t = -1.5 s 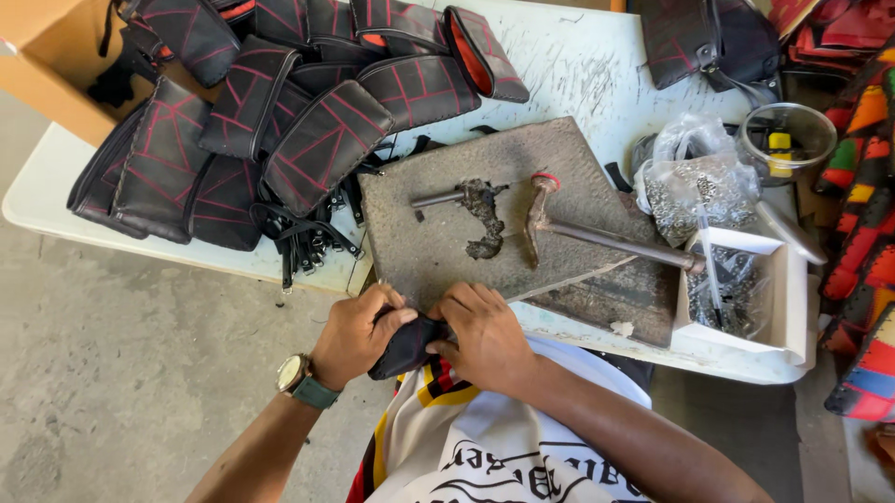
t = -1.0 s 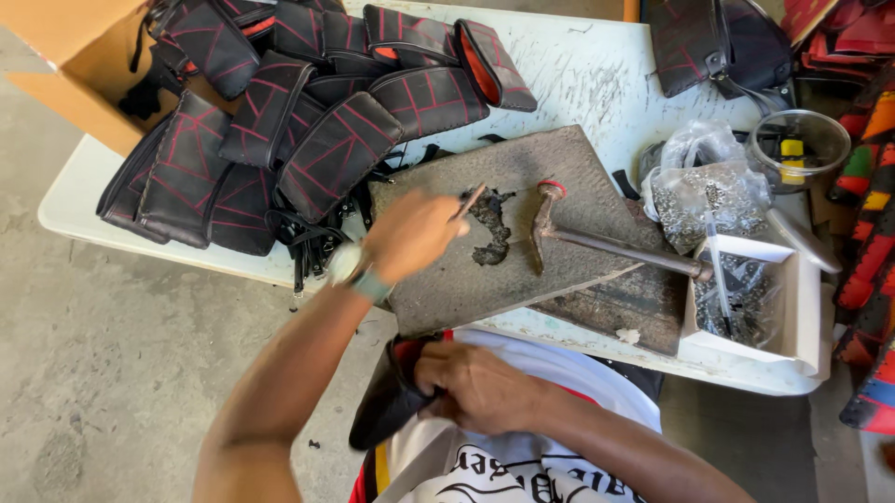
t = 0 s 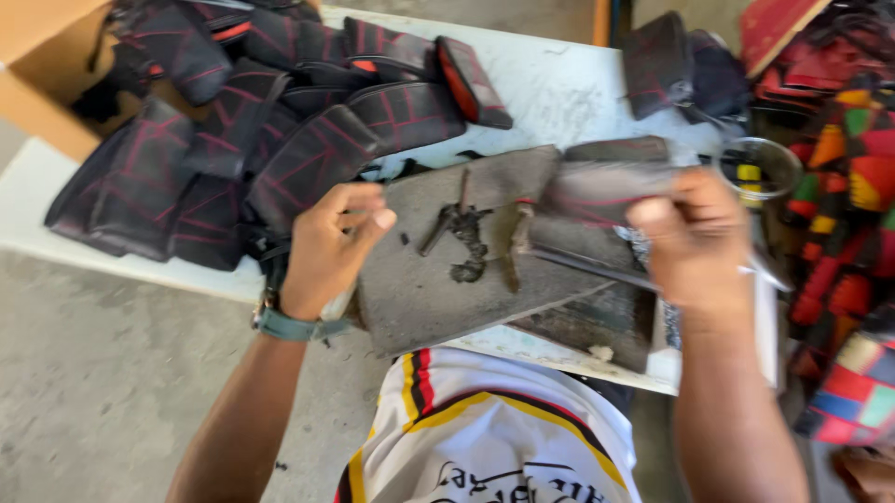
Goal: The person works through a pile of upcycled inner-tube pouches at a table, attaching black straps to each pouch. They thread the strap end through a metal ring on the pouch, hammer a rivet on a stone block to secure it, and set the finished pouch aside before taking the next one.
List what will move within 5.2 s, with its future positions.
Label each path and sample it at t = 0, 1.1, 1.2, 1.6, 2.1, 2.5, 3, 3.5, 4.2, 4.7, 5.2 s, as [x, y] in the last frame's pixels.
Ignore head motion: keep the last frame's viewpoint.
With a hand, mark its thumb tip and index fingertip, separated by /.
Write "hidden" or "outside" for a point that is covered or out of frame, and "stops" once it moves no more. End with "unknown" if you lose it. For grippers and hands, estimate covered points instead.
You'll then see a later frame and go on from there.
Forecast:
black pouch with red lines: [610, 189] [629, 256] [628, 254] [619, 251] [613, 252] [628, 237] [617, 243] [610, 244] [612, 242] [606, 247] [616, 219]
left hand: [395, 210]/[383, 187] [635, 239]/[621, 200] [625, 246]/[616, 202] [610, 227]/[590, 187] [608, 226]/[590, 189] [631, 273]/[621, 204] [604, 253]/[600, 218] [603, 253]/[586, 221] [600, 246]/[583, 216] [598, 245]/[578, 214] [609, 252]/[609, 240]
right hand: [639, 207]/[647, 197] [679, 229]/[682, 223] [676, 226]/[681, 211] [647, 261]/[665, 251] [629, 288]/[654, 260] [633, 271]/[661, 263] [633, 268]/[650, 250] [681, 219]/[685, 217] [703, 205]/[708, 193] [630, 239]/[646, 221] [652, 257]/[674, 230]

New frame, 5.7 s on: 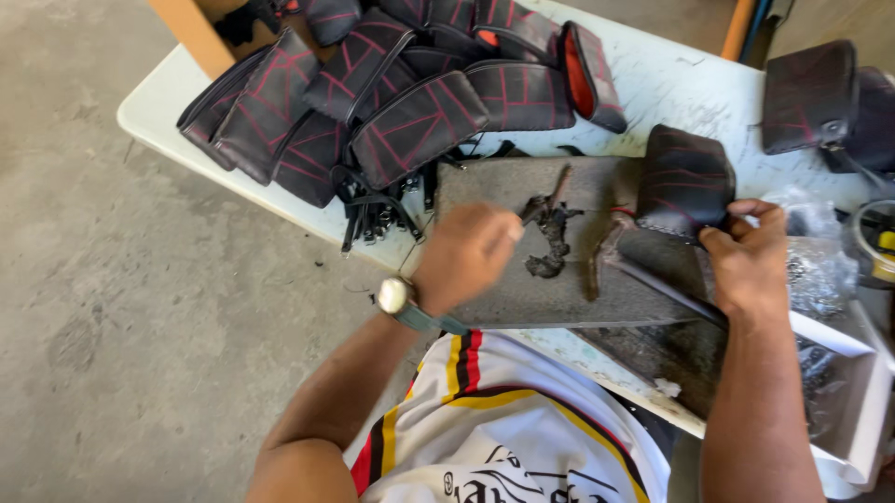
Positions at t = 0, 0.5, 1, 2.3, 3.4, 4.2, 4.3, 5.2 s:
black pouch with red lines: [684, 184] [684, 187] [684, 186] [654, 138] stops
black pouch with red lines: [420, 129] [442, 87] [448, 45] [436, 57] stops
gray stone slab: [571, 243] [571, 243] [571, 243] [571, 243] [571, 243] [571, 243] [571, 243] [589, 249]
black strap with metal ring: hidden hidden hidden [688, 234] [660, 264] [400, 333] [383, 318] [477, 316]
left hand: [517, 233]/[515, 222] [418, 139]/[404, 83] [433, 109]/[425, 53] [708, 174]/[714, 175] [636, 185]/[649, 178] [434, 307]/[440, 313] [410, 288]/[417, 293] [480, 319]/[480, 311]
right hand: [705, 230]/[737, 205] [705, 238]/[736, 209] [707, 236]/[735, 208] [679, 279]/[665, 272] [688, 310]/[666, 343] [585, 280]/[590, 270] [570, 263]/[575, 253] [512, 153]/[523, 148]

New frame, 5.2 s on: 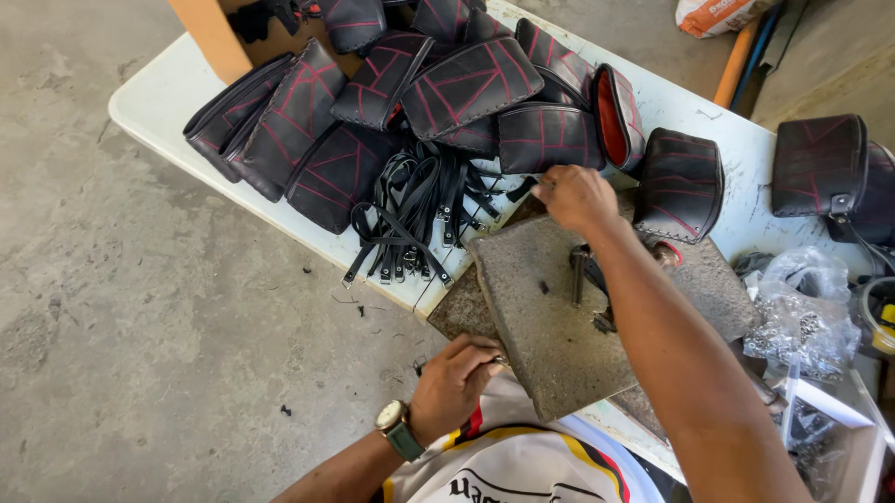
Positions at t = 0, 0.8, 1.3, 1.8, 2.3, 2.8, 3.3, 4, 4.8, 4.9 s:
black strap with metal ring: [492, 362] [375, 274] hidden hidden hidden hidden hidden hidden [567, 276] [553, 274]
bunch of black straps: [415, 210] [457, 190] [446, 178] [464, 209] [470, 218] [465, 179] [461, 179] [469, 186] [497, 182] [497, 182]
left hand: [496, 366]/[496, 356] [447, 233]/[463, 219] [448, 225]/[458, 212] [449, 223]/[454, 214] [452, 202]/[455, 182] [380, 204]/[390, 190] [458, 191]/[425, 154] [435, 157]/[430, 149] [559, 234]/[543, 214] [550, 217]/[513, 211]
right hand: [534, 190]/[543, 186] [518, 202]/[533, 187] [443, 192]/[437, 181] [506, 283]/[506, 259] [501, 225]/[499, 204] [432, 201]/[422, 177] [472, 204]/[466, 152] [487, 183]/[490, 151] [646, 237]/[652, 211] [639, 251]/[647, 231]

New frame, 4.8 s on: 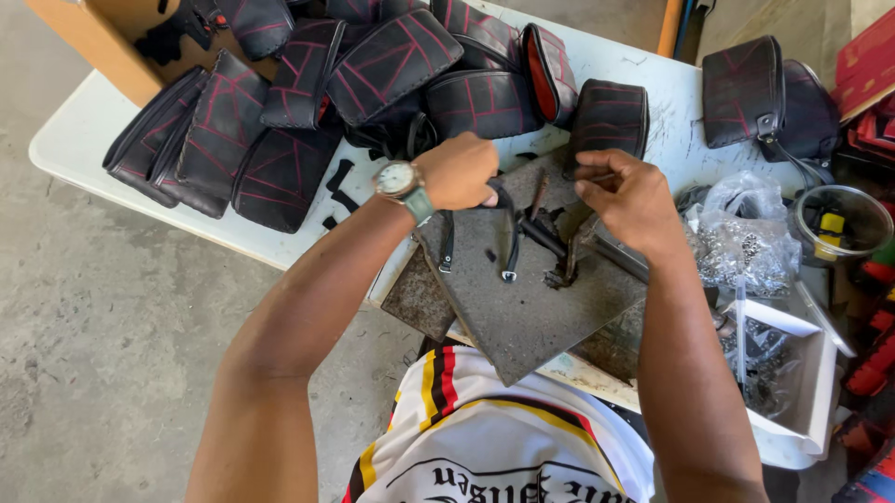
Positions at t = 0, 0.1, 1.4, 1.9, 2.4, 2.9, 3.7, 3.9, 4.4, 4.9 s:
black strap with metal ring: [512, 238] [501, 239] [410, 223] [436, 223] [417, 227] [434, 229] [571, 330] [565, 328] [578, 280] [590, 339]
small black rubber tab: hidden hidden [489, 207] [489, 207] [490, 208] [538, 177] [600, 271] [586, 272] [592, 272] [634, 274]
left hand: [497, 197]/[478, 181] [486, 182]/[451, 183] [418, 183]/[421, 166] [449, 183]/[447, 176] [428, 196]/[423, 185] [443, 198]/[439, 186] [596, 278]/[591, 264] [575, 275]/[571, 264] [585, 274]/[579, 260] [596, 265]/[590, 255]
right hand: [580, 185]/[583, 158] [576, 200]/[581, 179] [504, 201]/[505, 192] [553, 160]/[545, 154] [477, 210]/[494, 203] [544, 179]/[541, 175] [616, 252]/[618, 233] [609, 256]/[614, 226] [591, 272]/[594, 255] [609, 297]/[629, 287]

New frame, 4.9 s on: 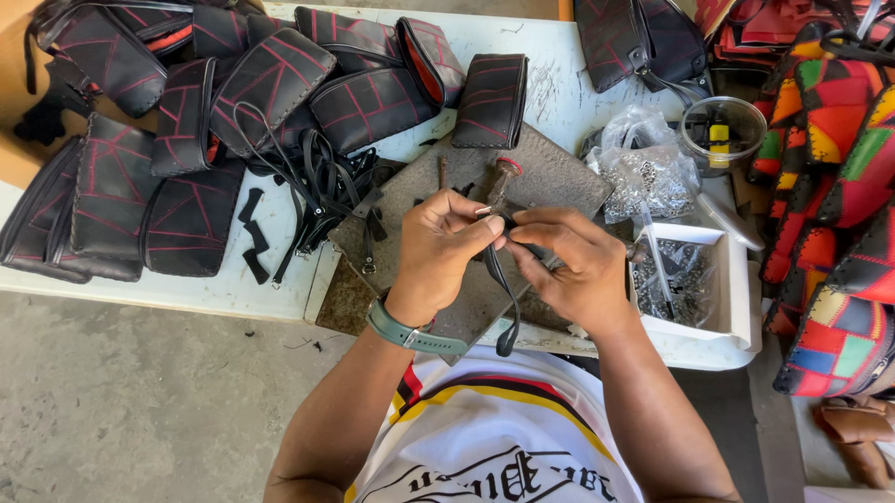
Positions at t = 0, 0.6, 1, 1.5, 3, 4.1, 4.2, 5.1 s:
black strap with metal ring: [505, 293] [504, 291] [509, 305] [511, 312] [543, 303] [523, 321] [503, 335] [555, 292]
small black rubber tab: [509, 219] [547, 241] [547, 255] [544, 267] [561, 294] [589, 296] [584, 302] [577, 286]
left hand: [495, 223]/[488, 216] [510, 241]/[523, 223] [517, 266]/[529, 243] [527, 280]/[527, 258] [542, 309]/[544, 283] [544, 307]/[551, 284] [542, 311]/[547, 286] [554, 298]/[561, 269]
right hand: [510, 249]/[520, 234] [544, 256]/[557, 254] [545, 270]/[563, 266] [536, 276]/[553, 279] [553, 302]/[581, 300] [559, 303]/[584, 299] [555, 308]/[579, 306] [584, 291]/[596, 270]

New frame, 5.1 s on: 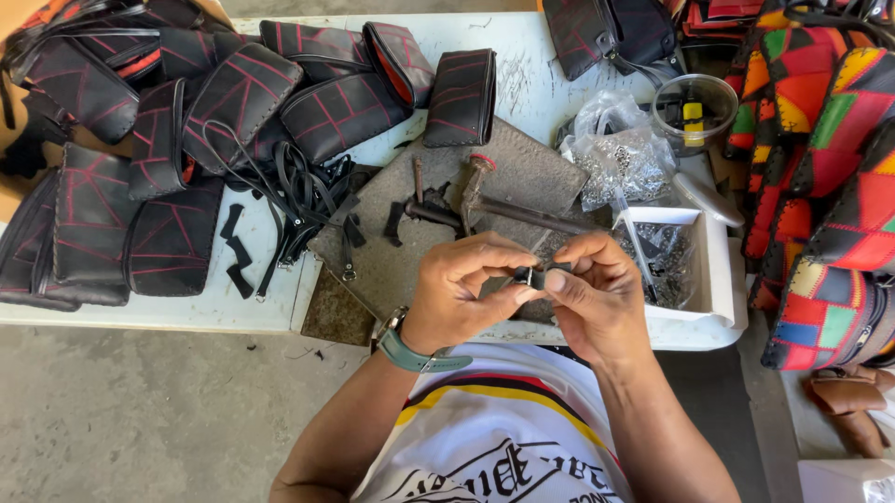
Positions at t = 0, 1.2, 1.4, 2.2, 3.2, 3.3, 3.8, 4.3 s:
black pouch with red lines: [461, 98] [461, 98] [461, 98] [461, 98] [508, 169] [503, 171] [524, 181] [512, 178]
black strap with metal ring: [526, 284] [527, 337] [516, 320] [500, 293] [540, 278] [547, 283] [554, 307] [539, 300]
small black rubber tab: [541, 277] [541, 291] [533, 283] [552, 251] [534, 216] [541, 219] [533, 237] [532, 232]
left hand: [524, 290]/[528, 260] [536, 309]/[545, 275] [534, 299]/[540, 268] [532, 226]/[545, 208] [477, 151]/[465, 165] [465, 177]/[457, 195] [514, 225]/[509, 236] [521, 233]/[518, 238]
right hand: [556, 280]/[566, 258] [552, 298]/[584, 305] [549, 294]/[577, 290] [556, 262]/[560, 253] [548, 202]/[544, 201] [553, 205]/[551, 204] [548, 236]/[577, 234] [539, 242]/[557, 232]

